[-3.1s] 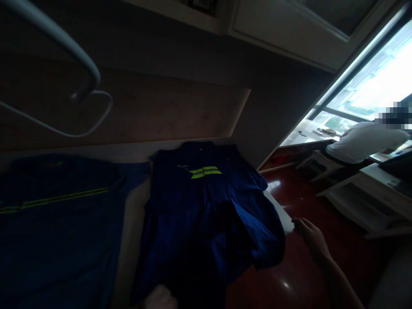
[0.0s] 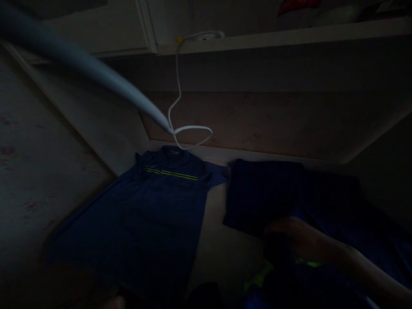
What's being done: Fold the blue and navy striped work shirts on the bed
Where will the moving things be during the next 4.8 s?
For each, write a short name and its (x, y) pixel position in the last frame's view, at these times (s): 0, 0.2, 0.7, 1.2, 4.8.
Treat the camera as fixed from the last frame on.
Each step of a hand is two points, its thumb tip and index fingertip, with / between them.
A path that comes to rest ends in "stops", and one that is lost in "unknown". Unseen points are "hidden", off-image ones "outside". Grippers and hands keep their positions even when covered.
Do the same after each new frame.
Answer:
navy shirt with wide reflective stripe: (290, 279) (209, 264) (158, 224) (157, 201) hidden
navy shirt with wide reflective stripe: (296, 196) (296, 196) (296, 196) (296, 196) (285, 206)
right hand: (287, 242)/(262, 236) (253, 221)/(240, 219) (196, 149)/(199, 154) (199, 154)/(204, 160) (288, 176)/(289, 177)

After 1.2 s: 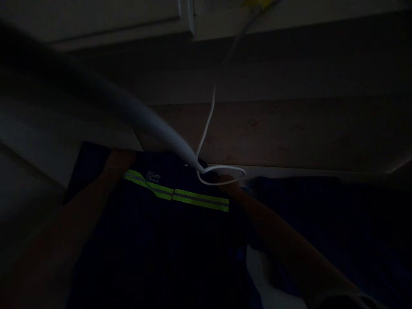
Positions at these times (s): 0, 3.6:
navy shirt with wide reflective stripe: (335, 223) (343, 243)
right hand: (214, 176)/(219, 183) (339, 202)/(338, 201)

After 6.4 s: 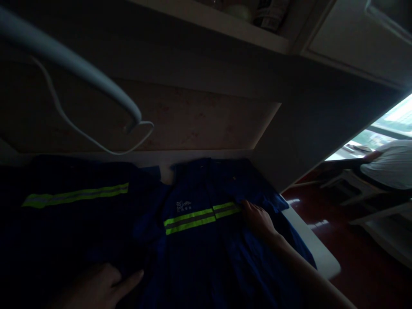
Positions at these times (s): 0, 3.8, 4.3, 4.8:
navy shirt with wide reflective stripe: (216, 253) outside outside (51, 277)
left hand: (135, 272)/(111, 304) outside outside (54, 191)/(57, 181)
right hand: (244, 210)/(240, 207) (87, 182)/(84, 172) (42, 184)/(39, 186) (75, 175)/(73, 168)

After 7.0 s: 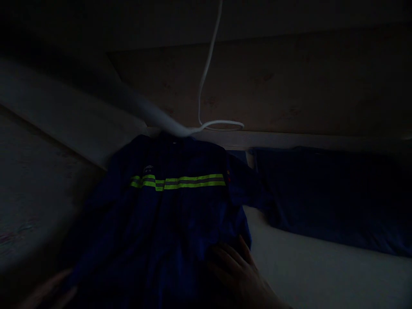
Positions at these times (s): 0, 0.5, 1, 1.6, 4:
navy shirt with wide reflective stripe: (158, 236) (159, 231) (158, 223) (165, 223) (196, 200)
right hand: (219, 300)/(205, 264) (216, 289)/(205, 271) (234, 197)/(221, 184) (255, 151)/(256, 140) (395, 177)/(404, 171)

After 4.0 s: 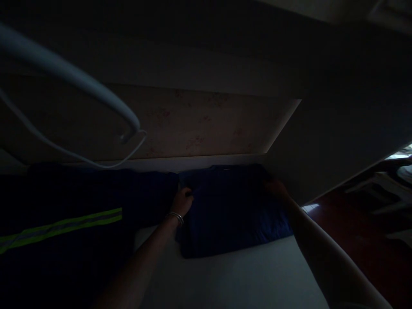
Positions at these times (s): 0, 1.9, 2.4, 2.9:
navy shirt with narrow stripe and two logos: (232, 209) (255, 273) (254, 274) (224, 300)
left hand: (191, 198)/(193, 193) (216, 242)/(221, 239) (162, 228)/(161, 217) (91, 284)/(94, 276)
right hand: (263, 180)/(267, 175) (270, 207)/(269, 201) (268, 202)/(267, 205) (282, 199)/(279, 190)

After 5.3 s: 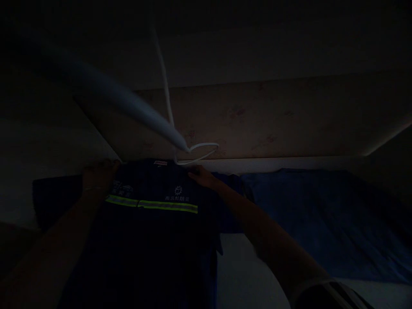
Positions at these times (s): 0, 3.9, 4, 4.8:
navy shirt with narrow stripe and two logos: (145, 253) (172, 262) stops
lighter blue shirt with thin stripe: (322, 219) outside outside outside

